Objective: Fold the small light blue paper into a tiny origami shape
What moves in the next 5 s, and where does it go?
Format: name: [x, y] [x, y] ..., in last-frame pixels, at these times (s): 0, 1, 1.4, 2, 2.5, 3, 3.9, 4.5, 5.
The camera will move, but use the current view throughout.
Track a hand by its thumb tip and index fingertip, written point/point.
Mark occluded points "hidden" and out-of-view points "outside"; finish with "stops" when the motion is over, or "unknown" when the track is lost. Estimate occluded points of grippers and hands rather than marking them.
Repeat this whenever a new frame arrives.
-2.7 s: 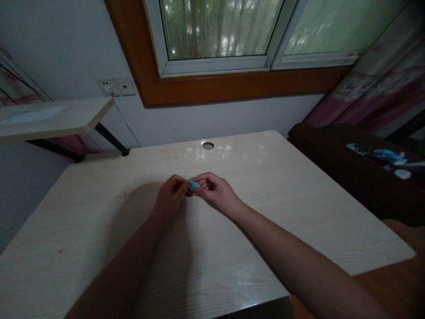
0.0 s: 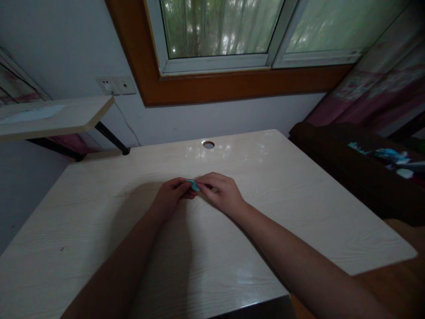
left hand: [192, 183]/[193, 185] [190, 181]/[191, 182] [194, 183]/[196, 184] [196, 184]/[194, 186] [190, 180]/[191, 183] [197, 185]/[196, 188] [187, 178]/[188, 182] [192, 183]/[193, 185] [184, 178]/[187, 176]
right hand: [200, 186]/[193, 184] [200, 188]/[193, 185] [197, 184]/[198, 185] [197, 185]/[197, 188] [199, 182]/[198, 183] [199, 184]/[198, 185] [206, 179]/[206, 181] [200, 181]/[200, 185] [202, 179]/[202, 182]

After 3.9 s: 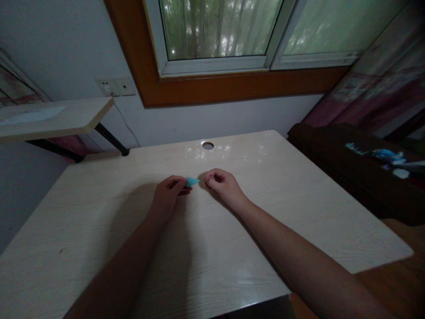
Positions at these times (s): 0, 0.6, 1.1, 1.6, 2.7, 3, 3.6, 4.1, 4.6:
left hand: [187, 179]/[187, 183] [192, 183]/[193, 186] [184, 179]/[187, 177] [193, 186]/[193, 182] stops
right hand: [205, 180]/[205, 181] [200, 182]/[199, 186] [202, 179]/[202, 183] [201, 182]/[200, 182] [198, 188]/[199, 189] stops

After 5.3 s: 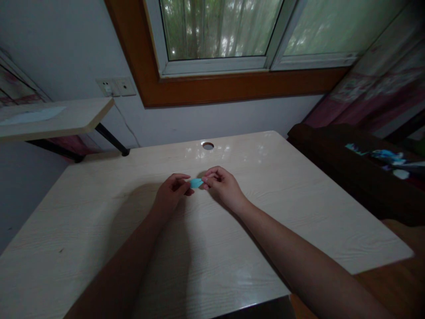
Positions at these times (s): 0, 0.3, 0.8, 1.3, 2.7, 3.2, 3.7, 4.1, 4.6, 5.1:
small light blue folded paper: [196, 183] [196, 185] [196, 187] [195, 188] [197, 187] [197, 186] [195, 187] [193, 185] [195, 188] [194, 193]
left hand: [191, 183]/[189, 178] [195, 188]/[194, 182] [196, 188]/[193, 180] [191, 184]/[190, 180] [193, 186]/[194, 188] [193, 186]/[194, 188] [191, 184]/[191, 188] [188, 182]/[188, 185] [194, 188]/[192, 189] [194, 188]/[193, 192]
right hand: [203, 178]/[206, 176] [202, 180]/[203, 178] [198, 186]/[198, 184] [197, 189]/[195, 184] [197, 189]/[198, 183] [196, 188]/[196, 189] [196, 186]/[196, 190] [197, 184]/[197, 188] [197, 188]/[198, 190] [198, 190]/[197, 193]

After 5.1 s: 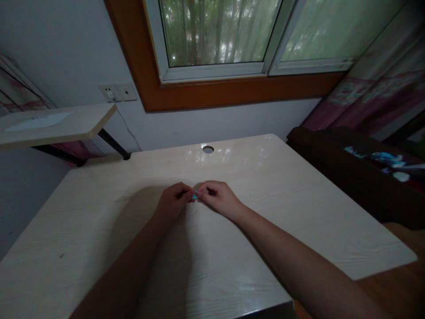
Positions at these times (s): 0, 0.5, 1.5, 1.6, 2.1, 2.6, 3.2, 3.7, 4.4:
small light blue folded paper: [195, 197] [196, 191] [195, 188] [195, 188] [196, 195] [191, 187] [196, 189] [202, 180] [198, 187]
left hand: [195, 192]/[194, 196] [191, 188]/[193, 191] [188, 184]/[189, 190] [190, 185]/[191, 188] [195, 191]/[194, 195] [188, 185]/[187, 188] [191, 187]/[192, 191] [185, 183]/[183, 184] [191, 190]/[192, 190]
right hand: [198, 194]/[198, 197] [200, 189]/[200, 192] [201, 186]/[201, 189] [201, 185]/[201, 189] [199, 191]/[197, 192] [208, 182]/[206, 183] [202, 186]/[201, 191] [208, 179]/[209, 184] [202, 184]/[200, 186]

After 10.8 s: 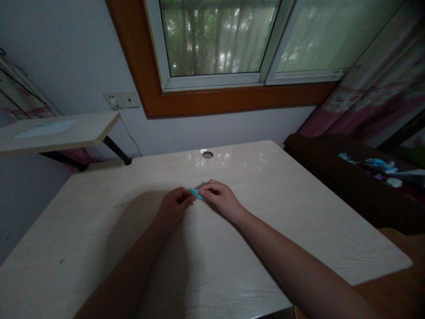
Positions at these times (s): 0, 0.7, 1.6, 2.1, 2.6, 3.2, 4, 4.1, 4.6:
left hand: [196, 197]/[193, 200] [193, 195]/[191, 189] [194, 198]/[191, 196] [193, 196]/[190, 194] [194, 196]/[192, 192] [193, 195]/[194, 194] [195, 196]/[194, 199] [194, 194]/[195, 196] [196, 199]/[198, 194]

